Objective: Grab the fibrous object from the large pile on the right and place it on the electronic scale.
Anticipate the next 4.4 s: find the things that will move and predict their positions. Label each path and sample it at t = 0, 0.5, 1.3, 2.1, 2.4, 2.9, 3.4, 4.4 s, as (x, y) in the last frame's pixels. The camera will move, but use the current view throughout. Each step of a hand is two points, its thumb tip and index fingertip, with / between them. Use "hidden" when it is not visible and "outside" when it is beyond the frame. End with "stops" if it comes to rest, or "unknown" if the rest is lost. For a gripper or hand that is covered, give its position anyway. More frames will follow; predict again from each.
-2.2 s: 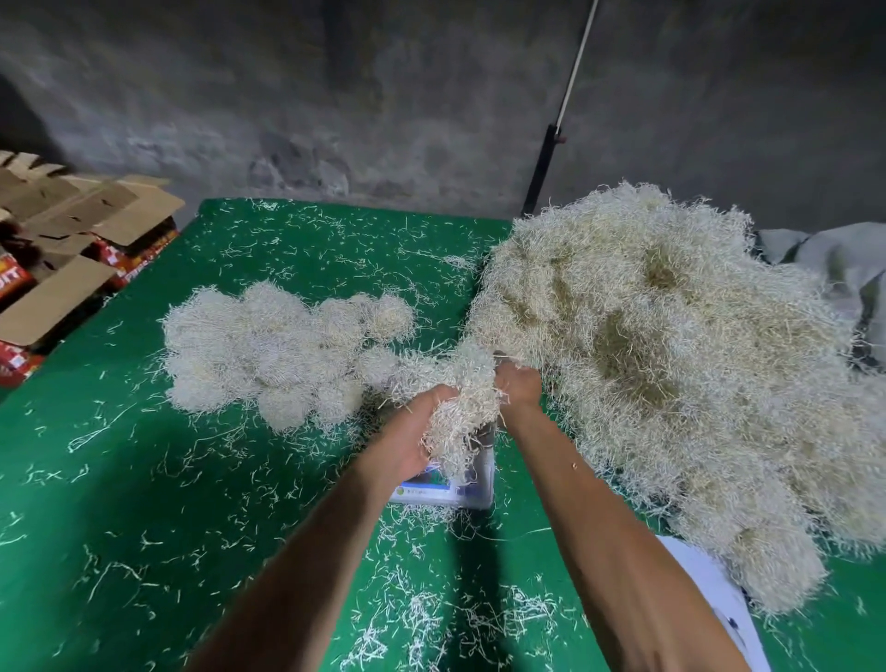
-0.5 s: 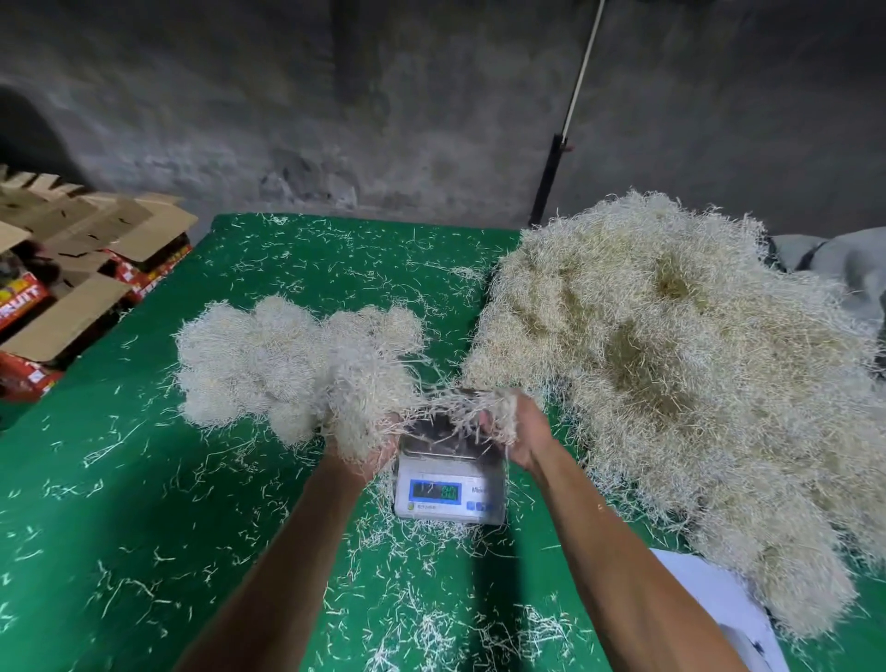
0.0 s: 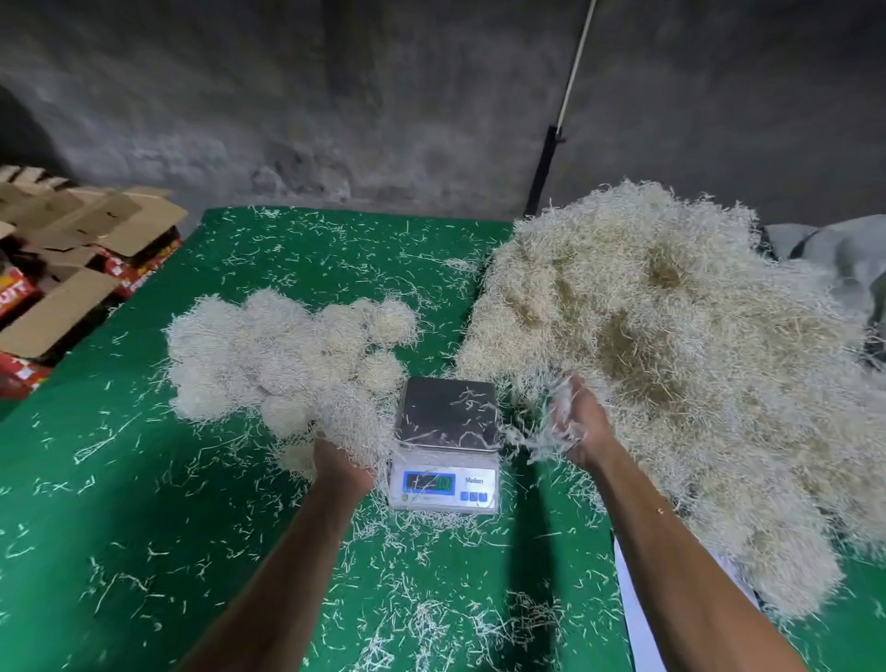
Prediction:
bundle of pale shredded fibers: (349, 423) (427, 391) (443, 394) (440, 398) (440, 398) (440, 398) (452, 400) (447, 380)
left hand: (334, 440)/(345, 450) (407, 393)/(406, 415) (449, 431)/(443, 442) (367, 473)/(413, 469) (364, 488)/(419, 499) (429, 441)/(439, 443) (454, 434)/(458, 384) (452, 357)/(414, 343)
right hand: (569, 371)/(546, 398) (518, 531)/(536, 489) (512, 551)/(534, 503) (512, 555)/(537, 504) (511, 554)/(535, 504) (547, 539)/(540, 496) (455, 391)/(466, 407) (484, 336)/(484, 343)

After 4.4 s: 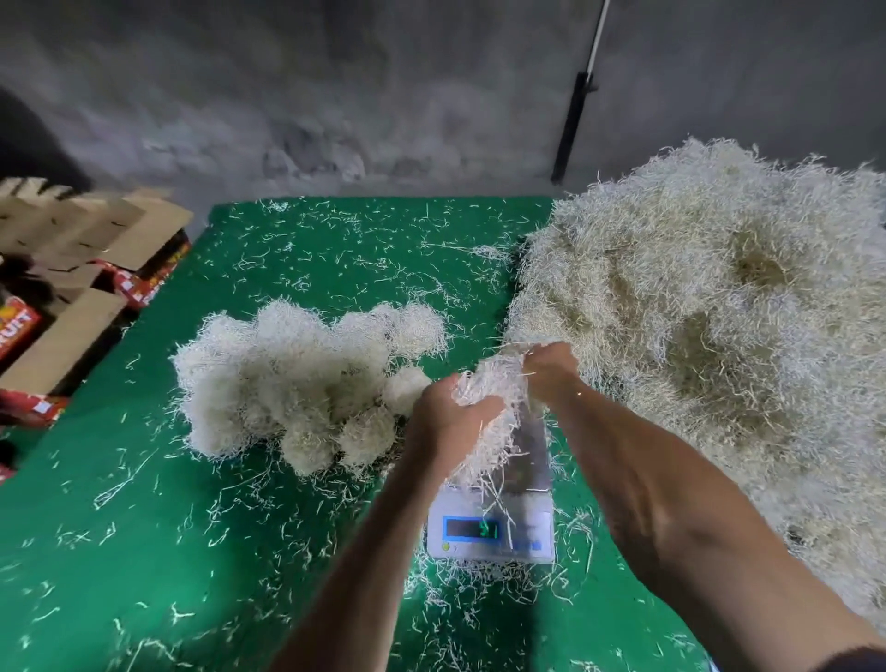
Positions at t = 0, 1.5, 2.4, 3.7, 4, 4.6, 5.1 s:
bundle of pale shredded fibers: (487, 413) (451, 430) (496, 446) (496, 446) (508, 424) (491, 414) (497, 427)
bundle of pale shredded fibers: hidden hidden (556, 649) (456, 637) stops
left hand: (494, 395)/(445, 371) (433, 425)/(446, 434) (482, 570)/(497, 578) (464, 525)/(444, 497) (525, 456)/(503, 382) (503, 416)/(474, 366) (503, 437)/(497, 418)
right hand: (528, 353)/(527, 359) (644, 469)/(666, 471) (541, 646)/(591, 586) (555, 491)/(566, 475) (524, 428)/(536, 414) (561, 359)/(557, 354) (499, 401)/(530, 416)

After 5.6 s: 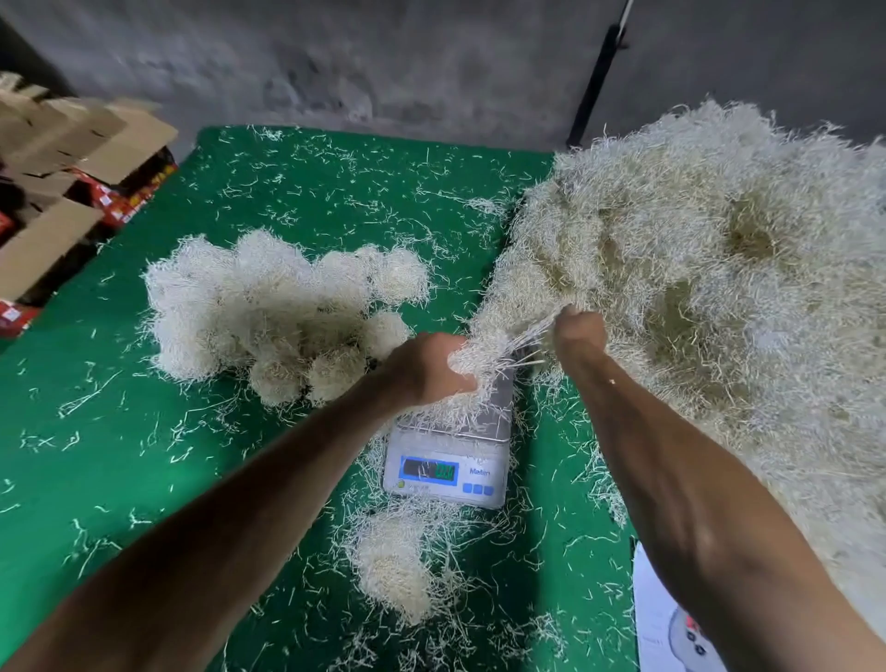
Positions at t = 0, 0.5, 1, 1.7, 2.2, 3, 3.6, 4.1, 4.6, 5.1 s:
bundle of pale shredded fibers: (468, 374) (467, 375) (443, 374) (427, 361) (447, 388) (447, 388) (447, 388) (472, 374) (439, 389) (394, 369)
left hand: (472, 384)/(451, 339) (482, 353)/(457, 344) (450, 361)/(424, 343) (408, 377)/(382, 346) (390, 437)/(390, 452) (353, 497)/(359, 494) (422, 398)/(383, 371) (484, 351)/(444, 334) (427, 370)/(422, 385) (384, 357)/(351, 371)
right hand: (566, 305)/(559, 331) (477, 314)/(485, 331) (547, 316)/(548, 339) (572, 545)/(584, 555) (483, 530)/(473, 574) (499, 506)/(473, 520) (507, 415)/(505, 408) (494, 345)/(499, 371) (548, 352)/(536, 347) (596, 429)/(574, 437)

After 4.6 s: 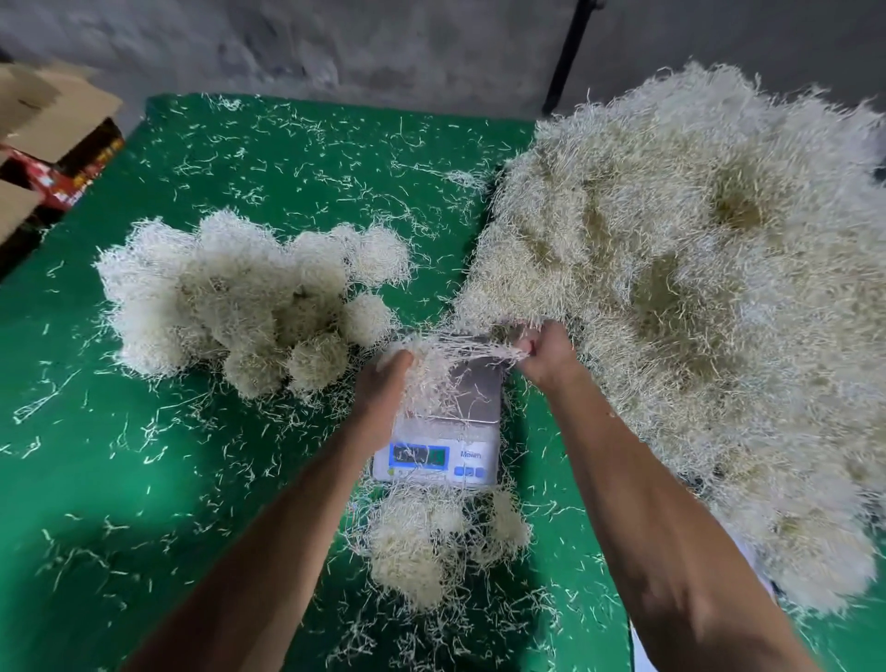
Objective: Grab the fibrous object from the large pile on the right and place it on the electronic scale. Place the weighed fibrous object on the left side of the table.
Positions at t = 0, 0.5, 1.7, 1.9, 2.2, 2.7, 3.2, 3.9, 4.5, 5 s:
bundle of pale shredded fibers: (426, 374) (379, 355) (455, 378) (455, 378) (455, 378) (474, 351) (426, 344) (394, 209) (366, 320) (362, 330)
left hand: (414, 355)/(409, 371) (368, 343)/(333, 359) (378, 454)/(383, 452) (376, 449)/(382, 447) (385, 405)/(384, 397) (437, 344)/(453, 350) (458, 366)/(451, 360) (407, 312)/(440, 337) (331, 358)/(372, 358) (389, 442)/(399, 452)
right hand: (535, 330)/(524, 326) (586, 406)/(565, 416) (519, 471)/(527, 449) (497, 464)/(510, 439) (493, 430)/(500, 410) (479, 315)/(519, 338) (416, 324)/(425, 286) (368, 169)/(374, 208) (357, 313)/(371, 307) (478, 437)/(474, 450)

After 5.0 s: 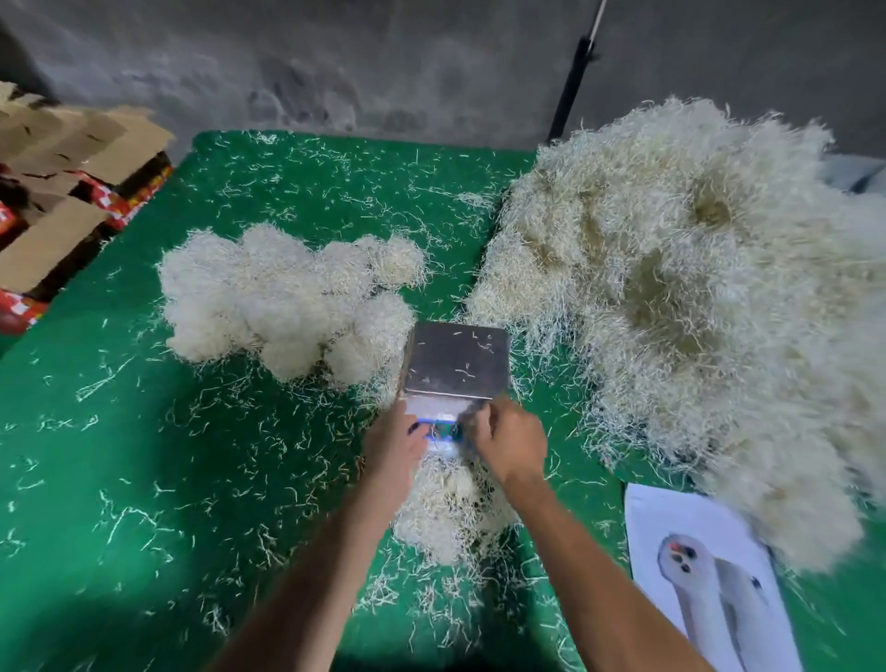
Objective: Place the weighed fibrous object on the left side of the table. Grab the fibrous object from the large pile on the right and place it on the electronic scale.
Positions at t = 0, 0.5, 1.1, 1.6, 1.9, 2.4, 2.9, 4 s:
bundle of pale shredded fibers: (382, 326) (382, 326) (382, 326) (382, 326) (382, 326) (378, 290) (386, 301) (389, 308)
bundle of pale shredded fibers: (446, 510) (471, 501) (449, 415) (452, 359) (454, 311) (425, 339) (440, 331) (455, 341)
left hand: (411, 409)/(420, 418) (477, 500)/(484, 501) (433, 406)/(449, 419) (451, 350)/(467, 371) (417, 303)/(420, 310) (384, 308)/(391, 292) (396, 337)/(391, 299) (411, 396)/(403, 373)
right hand: (489, 405)/(486, 419) (480, 469)/(465, 488) (445, 413)/(451, 399) (441, 339)/(446, 333) (448, 309)/(465, 311) (481, 292)/(472, 311) (443, 330)/(458, 313) (500, 363)/(516, 356)

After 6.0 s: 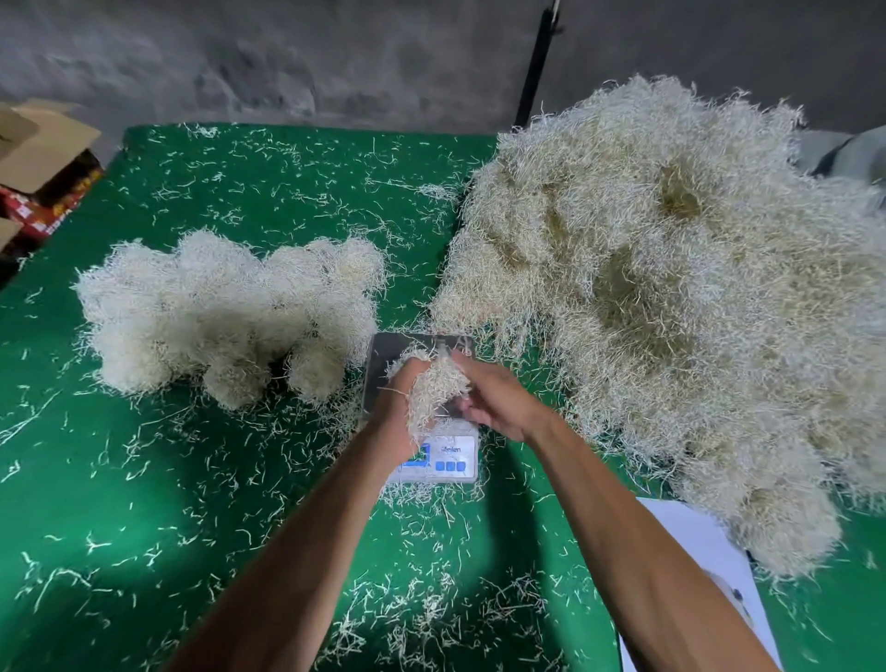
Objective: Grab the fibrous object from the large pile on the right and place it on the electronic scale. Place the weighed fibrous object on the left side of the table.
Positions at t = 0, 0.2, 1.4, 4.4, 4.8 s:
bundle of pale shredded fibers: (433, 388) (447, 386) (420, 373) (239, 415) (269, 358)
left hand: (428, 369)/(428, 380) (451, 364)/(461, 381) (392, 391)/(371, 380) unknown
right hand: (454, 357)/(452, 363) (467, 351)/(462, 358) (440, 373)/(463, 353) (249, 431)/(241, 375) (253, 341)/(307, 309)

